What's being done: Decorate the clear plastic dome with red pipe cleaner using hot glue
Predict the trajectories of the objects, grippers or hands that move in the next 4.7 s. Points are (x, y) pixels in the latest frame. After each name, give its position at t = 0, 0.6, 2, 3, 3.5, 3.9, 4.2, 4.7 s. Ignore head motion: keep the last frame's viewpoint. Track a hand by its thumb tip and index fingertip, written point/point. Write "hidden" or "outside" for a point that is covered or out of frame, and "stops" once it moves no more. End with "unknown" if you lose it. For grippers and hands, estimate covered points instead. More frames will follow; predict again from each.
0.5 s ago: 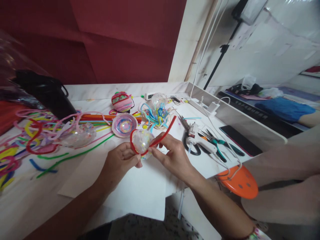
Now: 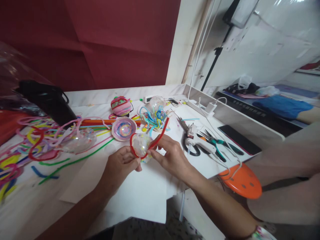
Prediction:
left hand: (142, 159)/(140, 155) (142, 160)/(139, 156) (140, 161)/(138, 156) (137, 164)/(137, 157) (139, 162)/(138, 155) stops

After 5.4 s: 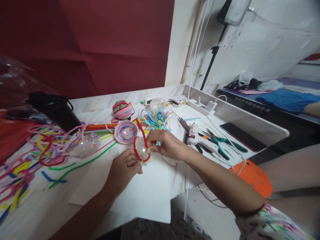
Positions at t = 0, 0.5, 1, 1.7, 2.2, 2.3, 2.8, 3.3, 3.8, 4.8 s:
left hand: (141, 164)/(140, 159) (143, 165)/(142, 161) (142, 167)/(142, 161) (143, 162)/(140, 157) (144, 162)/(141, 157) (143, 163)/(141, 157) (145, 161)/(141, 153) (147, 162)/(140, 151) (145, 159)/(137, 149) (142, 160)/(137, 149)

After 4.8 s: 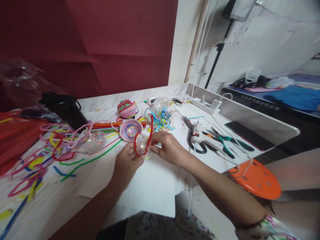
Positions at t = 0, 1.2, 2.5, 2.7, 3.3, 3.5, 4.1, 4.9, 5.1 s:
clear plastic dome: (142, 145) (141, 146) (145, 149) (146, 148) (145, 140) (148, 139) (158, 149) (160, 151) (161, 151)
red pipe cleaner: (147, 147) (146, 147) (146, 147) (146, 145) (150, 139) (155, 139) (168, 150) (172, 151) (173, 151)
left hand: (147, 156)/(142, 146) (145, 157)/(142, 147) (147, 153)/(143, 143) (149, 151)/(145, 141) (155, 149)/(147, 139) (153, 157)/(148, 151) (153, 137)/(157, 135) (150, 144)/(156, 145) (149, 144)/(156, 146)
right hand: (150, 148)/(149, 149) (149, 147)/(149, 150) (166, 144)/(164, 146) (158, 156)/(156, 146) (157, 150)/(152, 129) (164, 147)/(161, 126) (174, 155)/(172, 133) (178, 157)/(174, 134) (177, 158)/(175, 135)

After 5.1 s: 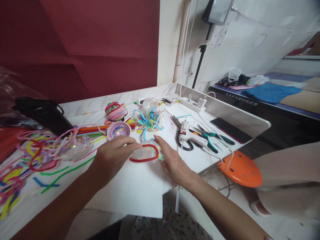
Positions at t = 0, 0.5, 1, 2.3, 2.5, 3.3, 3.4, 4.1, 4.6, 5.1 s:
clear plastic dome: (145, 153) (147, 154) (150, 154) (153, 155) (153, 156) (153, 156) (153, 157) (154, 159) (153, 162) (151, 160)
red pipe cleaner: (157, 152) (159, 153) (163, 153) (167, 150) stops
left hand: (132, 147)/(140, 148) (134, 148)/(146, 150) (137, 147)/(145, 152) (143, 147)/(149, 152) (141, 149)/(149, 152) (138, 151)/(147, 155) (139, 152)/(147, 155) (139, 153)/(149, 156) (141, 157)/(149, 158) (144, 157)/(149, 147)
right hand: (164, 158)/(158, 136) (164, 158)/(158, 135) (165, 158)/(159, 135) (164, 155)/(157, 135) (164, 156)/(157, 136) (161, 154)/(155, 137) (160, 154)/(155, 137) (160, 155)/(154, 136) (159, 155)/(152, 136) (158, 156)/(151, 135)

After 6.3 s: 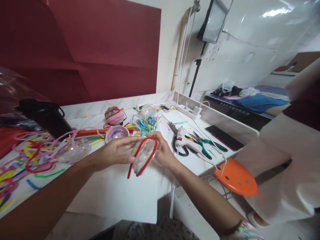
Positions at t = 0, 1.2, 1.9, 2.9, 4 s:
clear plastic dome: (143, 155) (128, 143) (123, 140) (121, 140) (127, 141)
red pipe cleaner: (155, 141) (137, 132) (130, 129) (128, 128) (132, 132)
left hand: (135, 159)/(145, 140) (127, 147)/(124, 131) (125, 143)/(114, 129) (124, 139)/(114, 131) (128, 141)/(121, 132)
right hand: (143, 147)/(148, 139) (143, 141)/(143, 139) (125, 159)/(122, 159) (123, 157)/(121, 157) (126, 155)/(125, 157)

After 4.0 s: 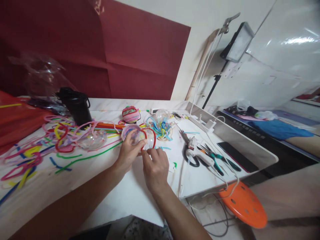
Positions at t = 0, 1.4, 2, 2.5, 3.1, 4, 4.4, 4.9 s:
clear plastic dome: (145, 139) (147, 131) (150, 132) (152, 132) (153, 134) (149, 141) (147, 146) (148, 148)
red pipe cleaner: (151, 131) (154, 122) (156, 123) (159, 125) (160, 127) (159, 131) (158, 136) (159, 139)
left hand: (147, 139)/(139, 130) (148, 129)/(139, 121) (150, 128)/(144, 123) (156, 134)/(150, 127) (156, 136)/(148, 128) (149, 149)/(143, 131) (142, 159)/(140, 134) (140, 159)/(140, 136)
right hand: (144, 151)/(141, 153) (150, 138)/(159, 129) (147, 139)/(152, 137) (149, 141)/(154, 136) (158, 141)/(155, 141) (150, 155)/(151, 150) (146, 163)/(145, 158) (153, 162)/(150, 154)

